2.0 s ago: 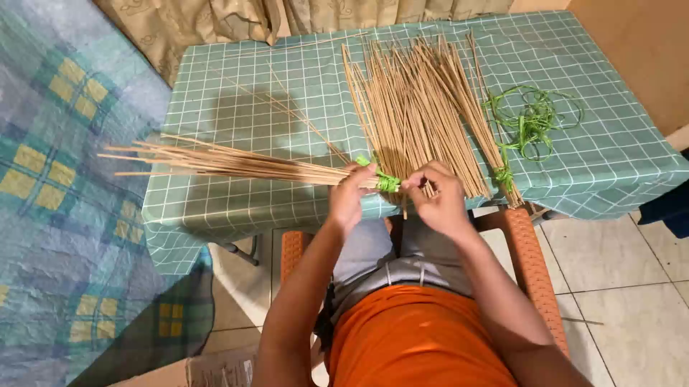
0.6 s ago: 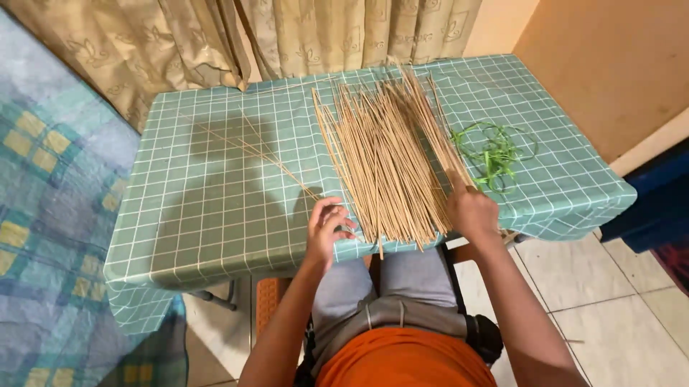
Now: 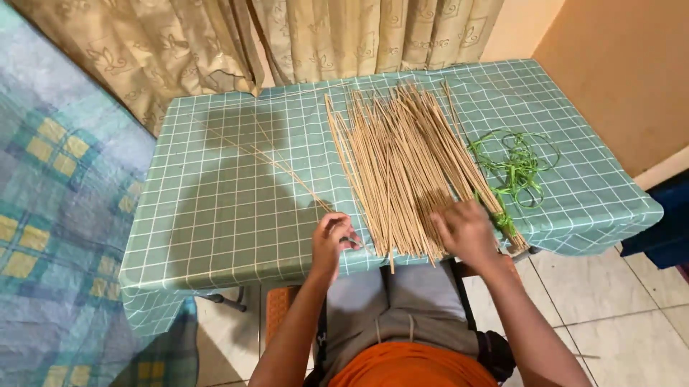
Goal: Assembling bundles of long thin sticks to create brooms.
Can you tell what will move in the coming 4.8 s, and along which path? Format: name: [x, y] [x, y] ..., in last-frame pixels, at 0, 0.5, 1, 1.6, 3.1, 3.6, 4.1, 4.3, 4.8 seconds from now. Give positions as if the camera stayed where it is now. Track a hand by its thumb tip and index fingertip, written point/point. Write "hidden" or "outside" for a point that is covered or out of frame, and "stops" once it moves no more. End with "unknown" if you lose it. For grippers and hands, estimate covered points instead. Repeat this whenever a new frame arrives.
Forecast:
untied bunch of thin sticks: hidden hidden hidden [350, 190] [360, 177] [347, 186] [344, 184] [344, 184] [337, 178]
left hand: [347, 221]/[349, 220] [348, 222]/[350, 222] [377, 227]/[386, 225] [366, 225]/[369, 230] [377, 210]/[393, 229] [363, 218]/[374, 228] [373, 223]/[389, 224] [367, 223]/[380, 228] [348, 216]/[363, 235]
right hand: [431, 216]/[435, 216] [412, 245]/[415, 237] [423, 239]/[427, 242] [372, 297]/[375, 294] [419, 238]/[404, 230] [401, 266]/[397, 259] [393, 281]/[393, 281] [375, 301]/[374, 289] [386, 284]/[386, 256]

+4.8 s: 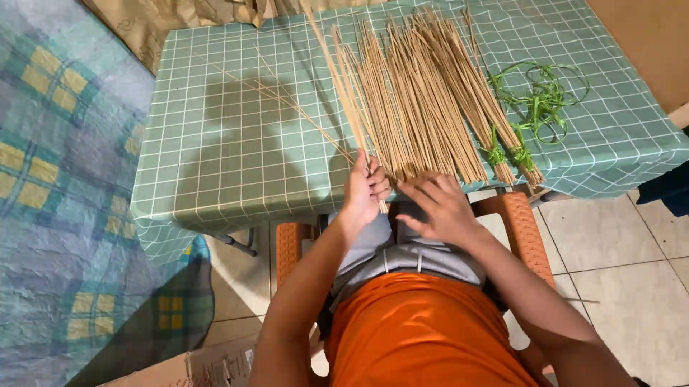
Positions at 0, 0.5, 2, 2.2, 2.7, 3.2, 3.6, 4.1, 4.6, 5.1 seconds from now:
untied bunch of thin sticks: [348, 108] [353, 108] [349, 107] [353, 105] [358, 111] [369, 115] [346, 102] [353, 103] [354, 114] [354, 113]
left hand: [360, 149]/[374, 168] [366, 150]/[380, 171] [359, 148]/[371, 174] [361, 148]/[372, 175] [375, 148]/[399, 162] [386, 155]/[394, 170] [356, 148]/[373, 173] [359, 150]/[376, 175] [383, 151]/[391, 163] [384, 156]/[395, 179]
right hand: [397, 214]/[398, 186] [413, 189]/[411, 186] [413, 189]/[403, 175] [413, 187]/[412, 190] [410, 225]/[406, 217] [394, 223]/[393, 221] [408, 209]/[409, 183] [426, 183]/[424, 185] [419, 195]/[422, 203] [398, 227]/[398, 224]

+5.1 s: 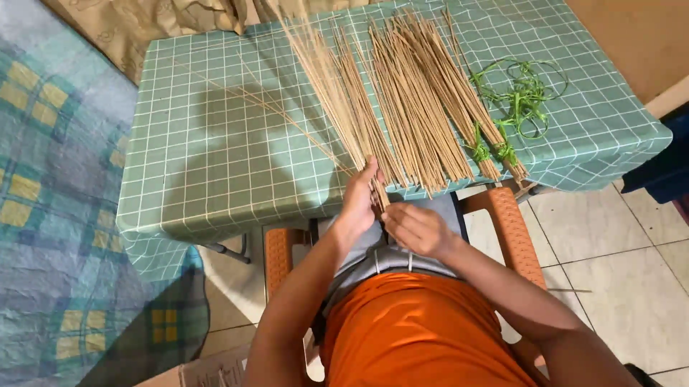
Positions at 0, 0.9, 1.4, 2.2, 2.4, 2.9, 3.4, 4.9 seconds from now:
untied bunch of thin sticks: [339, 114] [332, 111] [313, 107] [343, 109] [347, 112] [347, 113] [340, 106] [342, 117]
left hand: [371, 156]/[383, 179] [345, 157]/[371, 185] [325, 148]/[351, 175] [360, 149]/[381, 161] [361, 152]/[373, 170] [348, 153]/[371, 173] [344, 152]/[365, 176] [329, 154]/[367, 172]
right hand: [387, 226]/[387, 223] [390, 220]/[396, 206] [407, 186]/[397, 180] [392, 227]/[396, 229] [381, 225]/[386, 232] [388, 225]/[386, 226] [421, 187]/[421, 182] [377, 242]/[376, 231]

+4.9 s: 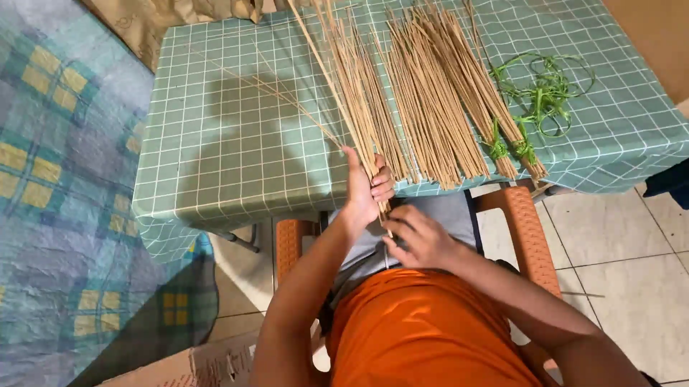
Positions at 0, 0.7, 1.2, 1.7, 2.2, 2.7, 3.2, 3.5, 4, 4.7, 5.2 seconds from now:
untied bunch of thin sticks: [355, 111] [380, 108] [349, 103] [355, 105] [363, 107] [362, 112] [344, 108] [357, 136] [369, 130] [344, 66] [350, 72]
left hand: [340, 147]/[378, 167] [372, 150]/[396, 178] [350, 144]/[372, 169] [358, 151]/[380, 173] [387, 150]/[393, 172] [380, 150]/[392, 162] [380, 158]/[381, 171] [384, 212]/[376, 225] [393, 210]/[390, 202] [375, 125]/[370, 136] [379, 129]/[371, 136]
right hand: [387, 238]/[385, 227] [390, 223]/[393, 200] [438, 177]/[438, 179] [432, 186]/[431, 186] [397, 215]/[401, 219] [395, 222]/[395, 218] [391, 234]/[390, 218] [424, 242]/[422, 234] [425, 238]/[426, 224] [409, 173]/[401, 168] [412, 175]/[408, 173]

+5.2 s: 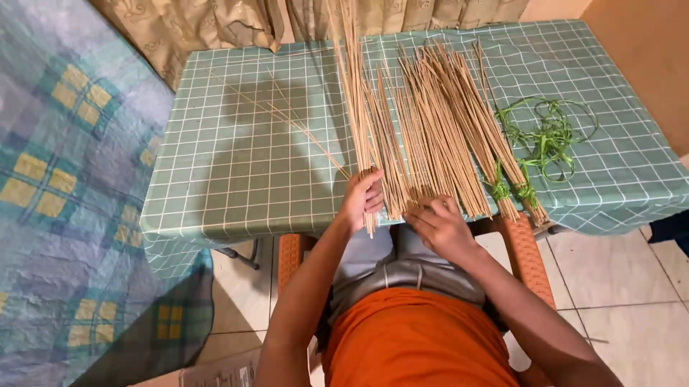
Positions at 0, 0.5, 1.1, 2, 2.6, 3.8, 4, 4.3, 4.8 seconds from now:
untied bunch of thin sticks: [358, 118] [367, 134] [368, 130] [361, 130] [374, 129] [352, 130] [350, 127] [357, 131] [361, 130]
left hand: [383, 172]/[376, 178] [388, 169]/[398, 182] [366, 170]/[393, 191] [362, 168]/[386, 187] [392, 176]/[397, 196] [351, 166]/[378, 186] [352, 165]/[380, 184] [383, 170]/[390, 185] [391, 173]/[394, 194]
right hand: [413, 221]/[409, 218] [416, 231]/[418, 232] [397, 246]/[396, 242] [428, 217]/[429, 217] [397, 259]/[399, 260] [426, 220]/[429, 205] [442, 210]/[441, 212] [442, 202]/[438, 198] [392, 260]/[392, 252]

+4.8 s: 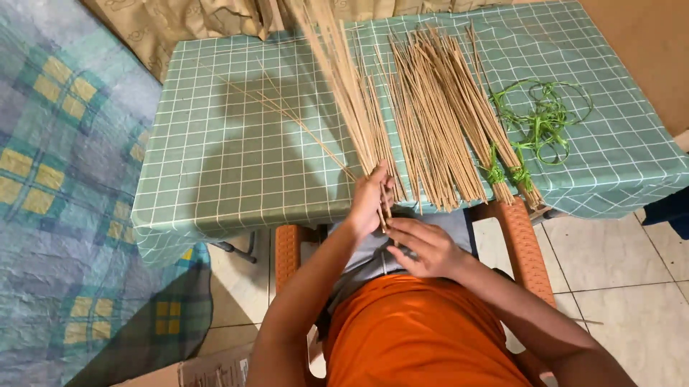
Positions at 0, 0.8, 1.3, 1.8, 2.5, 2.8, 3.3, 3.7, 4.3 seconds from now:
untied bunch of thin sticks: [353, 116] [344, 115] [345, 116] [361, 119] [348, 115] [352, 116] [340, 112] stops
left hand: [385, 159]/[388, 180] [359, 153]/[378, 173] [374, 155]/[382, 179] [352, 157]/[385, 179] [350, 152]/[378, 173] [383, 156]/[384, 181] [368, 148]/[372, 177] [366, 149]/[370, 176] [370, 154]/[381, 178]
right hand: [388, 246]/[387, 237] [426, 201]/[424, 200] [392, 237]/[393, 236] [404, 234]/[408, 199] [421, 216]/[423, 214] [390, 242]/[391, 243] [424, 201]/[417, 194] [428, 199]/[428, 201] [427, 210]/[428, 212]

